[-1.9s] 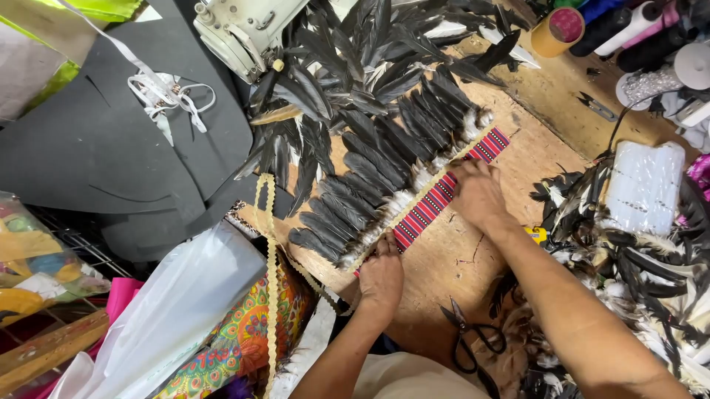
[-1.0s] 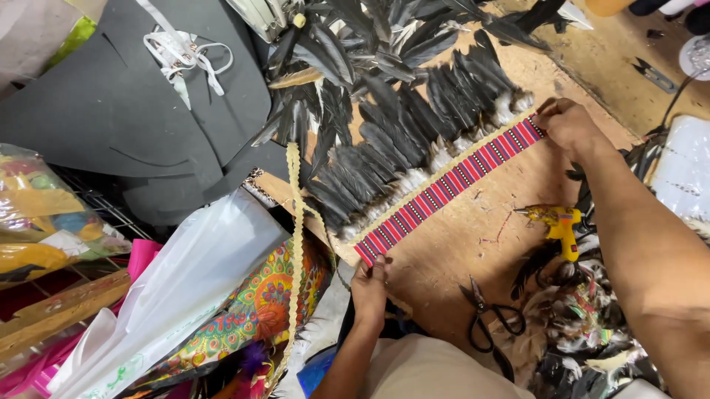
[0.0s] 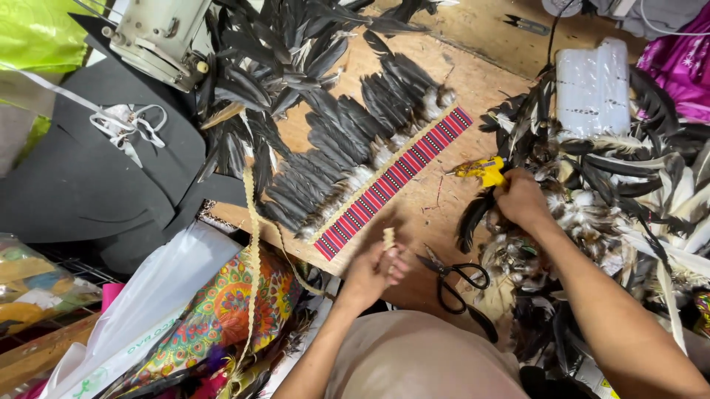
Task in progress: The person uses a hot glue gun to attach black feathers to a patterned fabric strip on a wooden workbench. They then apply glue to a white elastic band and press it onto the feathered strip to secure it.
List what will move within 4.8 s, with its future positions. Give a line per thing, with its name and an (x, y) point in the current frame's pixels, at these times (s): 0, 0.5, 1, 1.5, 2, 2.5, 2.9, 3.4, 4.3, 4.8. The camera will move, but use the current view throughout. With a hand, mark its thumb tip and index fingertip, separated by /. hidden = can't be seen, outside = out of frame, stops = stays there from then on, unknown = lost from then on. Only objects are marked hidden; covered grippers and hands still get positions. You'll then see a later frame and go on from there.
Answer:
yellow hot glue gun: (486, 172) (523, 195) (535, 179) (497, 186) (500, 191) (507, 211) (501, 178) (516, 110) stops
cream zigzag trim ribbon: (254, 244) (261, 207) (251, 209) (367, 291) (461, 278) (463, 286) (465, 241) (418, 208) (423, 214) (424, 216)
left hand: (393, 251)/(402, 250) (443, 250)/(444, 237) (325, 147)/(316, 159) (276, 234)/(278, 240) (444, 293)/(436, 298) (472, 229)/(476, 228) (514, 164)/(500, 163) (528, 95)/(515, 100) stops
right hand: (491, 202)/(501, 189) (523, 220)/(527, 206) (524, 192)/(525, 185) (487, 203)/(487, 200) (493, 206)/(493, 196) (507, 224)/(515, 212) (484, 193)/(494, 184) (496, 121)/(504, 134) stops

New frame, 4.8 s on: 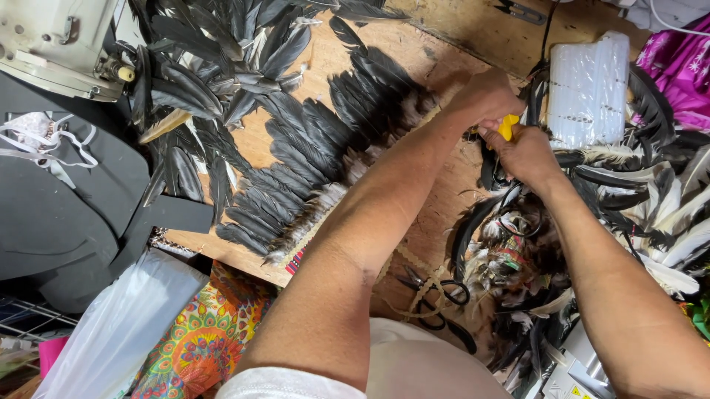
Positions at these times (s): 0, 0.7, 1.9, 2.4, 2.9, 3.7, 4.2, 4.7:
yellow hot glue gun: (506, 126) (499, 132) (480, 146) (471, 152) (460, 162) (459, 167) (452, 172) (444, 178)
cream zigzag trim ribbon: (406, 254) (405, 252) (400, 247) (398, 244) (397, 241) stops
left hand: (520, 113)/(508, 111) (507, 119)/(500, 116) (487, 135)/(478, 130) (479, 138)/(469, 134) (466, 144)/(458, 143) (464, 155)/(456, 151) (457, 162)/(445, 161) (450, 165)/(441, 160)
right hand: (482, 133)/(492, 150) (474, 138)/(489, 157) (460, 158)/(473, 174) (450, 164)/(468, 181) (440, 173)/(459, 187) (439, 176)/(460, 197) (433, 181)/(454, 200) (427, 185)/(448, 204)

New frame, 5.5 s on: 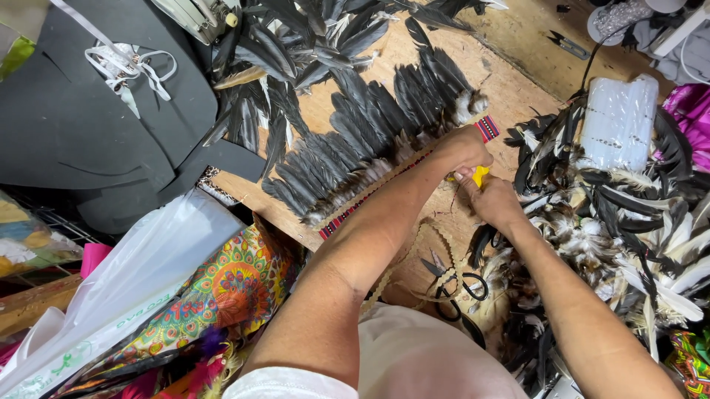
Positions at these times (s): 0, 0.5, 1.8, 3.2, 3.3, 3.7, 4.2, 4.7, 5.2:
yellow hot glue gun: (477, 174) (478, 177) (513, 202) stops
cream zigzag trim ribbon: (427, 221) (427, 221) (448, 258) (407, 272) (416, 258) (428, 213) (428, 185) stops
left hand: (492, 166)/(477, 159) (489, 166)/(475, 161) (437, 252)/(446, 234) (375, 276)/(363, 290) (389, 270)/(377, 284) (414, 227)/(415, 232) (411, 206)/(410, 208) stops
right hand: (461, 176)/(474, 203) (460, 178)/(471, 207) (517, 205)/(529, 217) (519, 282)/(494, 285) (528, 256)/(496, 243) (516, 151)/(516, 153) (503, 133)/(504, 135) (498, 131)/(500, 133) (496, 130)/(504, 134)

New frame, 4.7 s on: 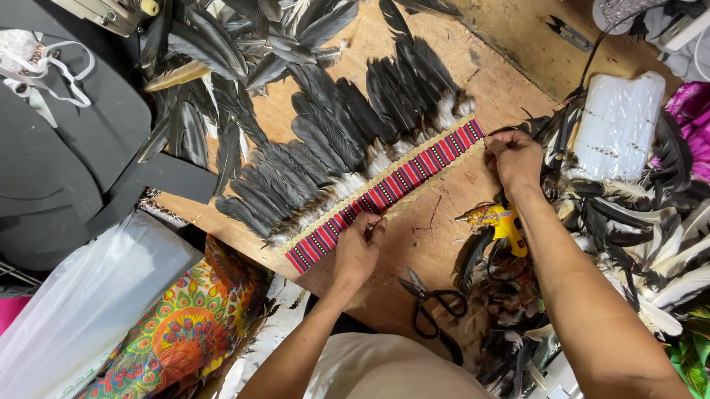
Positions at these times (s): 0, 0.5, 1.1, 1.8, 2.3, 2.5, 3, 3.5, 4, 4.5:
cream zigzag trim ribbon: (405, 201) (402, 202) (401, 203) (397, 209) (391, 214) (386, 215) (382, 221) (372, 230) (355, 243) (346, 258)
left hand: (387, 226)/(385, 228) (385, 223)/(384, 225) (383, 223)/(385, 224) (381, 221)/(380, 220) (380, 218)/(378, 221) (379, 219)/(377, 222) (377, 218)/(373, 222) (376, 215)/(371, 220) (375, 217)/(369, 221) (377, 221)/(371, 222)
right hand: (486, 138)/(488, 140) (484, 138)/(492, 142) (473, 141)/(492, 141) (446, 160)/(482, 144) (447, 163)/(489, 142) (447, 159)/(490, 139) (442, 164)/(487, 138) (432, 169)/(484, 138) (422, 180)/(481, 138) (410, 188)/(479, 139)

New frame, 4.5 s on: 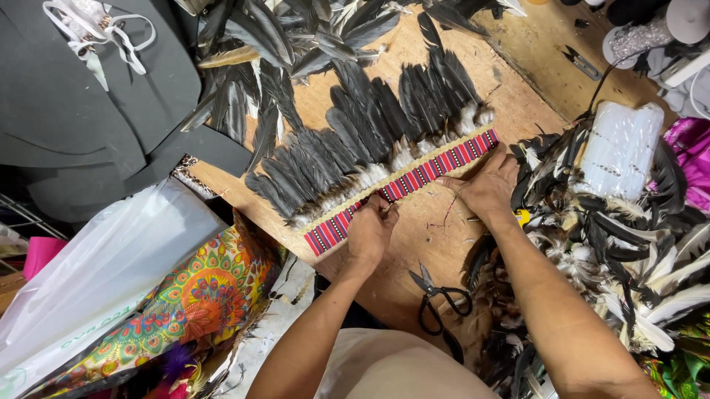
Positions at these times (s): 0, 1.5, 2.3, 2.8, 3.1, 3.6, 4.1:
cream zigzag trim ribbon: (410, 195) (384, 213) stops
left hand: (398, 211)/(390, 213) (408, 220)/(412, 195) (429, 211)/(426, 187) (430, 203)/(443, 182) (430, 198)/(443, 179) (430, 195)/(444, 178) (433, 235)/(433, 222)
right hand: (432, 182)/(500, 143) (471, 189)/(483, 176) (482, 189)/(484, 159) (491, 191)/(493, 157) (462, 199)/(461, 171) (456, 208)/(457, 177) (576, 159)/(573, 158)

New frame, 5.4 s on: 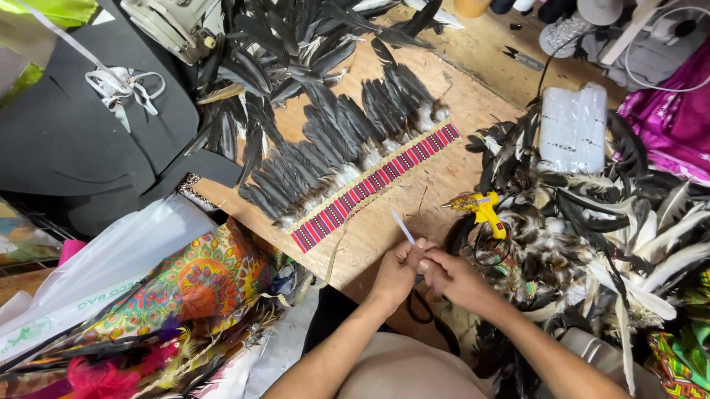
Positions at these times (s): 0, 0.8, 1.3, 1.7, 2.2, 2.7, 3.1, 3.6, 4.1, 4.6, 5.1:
yellow hot glue gun: (483, 208) (505, 208) (479, 218) (473, 216) (484, 230) (482, 231) (482, 233) (476, 233) (472, 236) (456, 227) (422, 211)
cream zigzag trim ribbon: (362, 208) (362, 208) (362, 208) (362, 208) (362, 208) (362, 208) (362, 208) (362, 208) (362, 208) (362, 208) (344, 188)
translucent white glue stick: (410, 238) (437, 291) (460, 306) (478, 329) (464, 341) (480, 355) (465, 343) (467, 346) (465, 339) (538, 256) (494, 212)
left hand: (422, 242)/(438, 246) (442, 289)/(451, 293) (468, 289)/(476, 307) (492, 304)/(483, 319) (472, 320)/(485, 337) (487, 319)/(487, 317) (483, 314)/(468, 309) (474, 307)/(453, 265) (472, 302)/(462, 268) (363, 254)/(341, 239) (334, 195)/(334, 193)
right hand: (425, 265)/(416, 265) (490, 232)/(487, 229) (487, 251)/(487, 242) (479, 249)/(490, 230) (488, 250)/(499, 241) (495, 245)/(490, 245) (481, 249)/(493, 247) (487, 254)/(490, 247) (468, 272)/(489, 247) (442, 232)/(440, 245) (409, 215)/(414, 232)

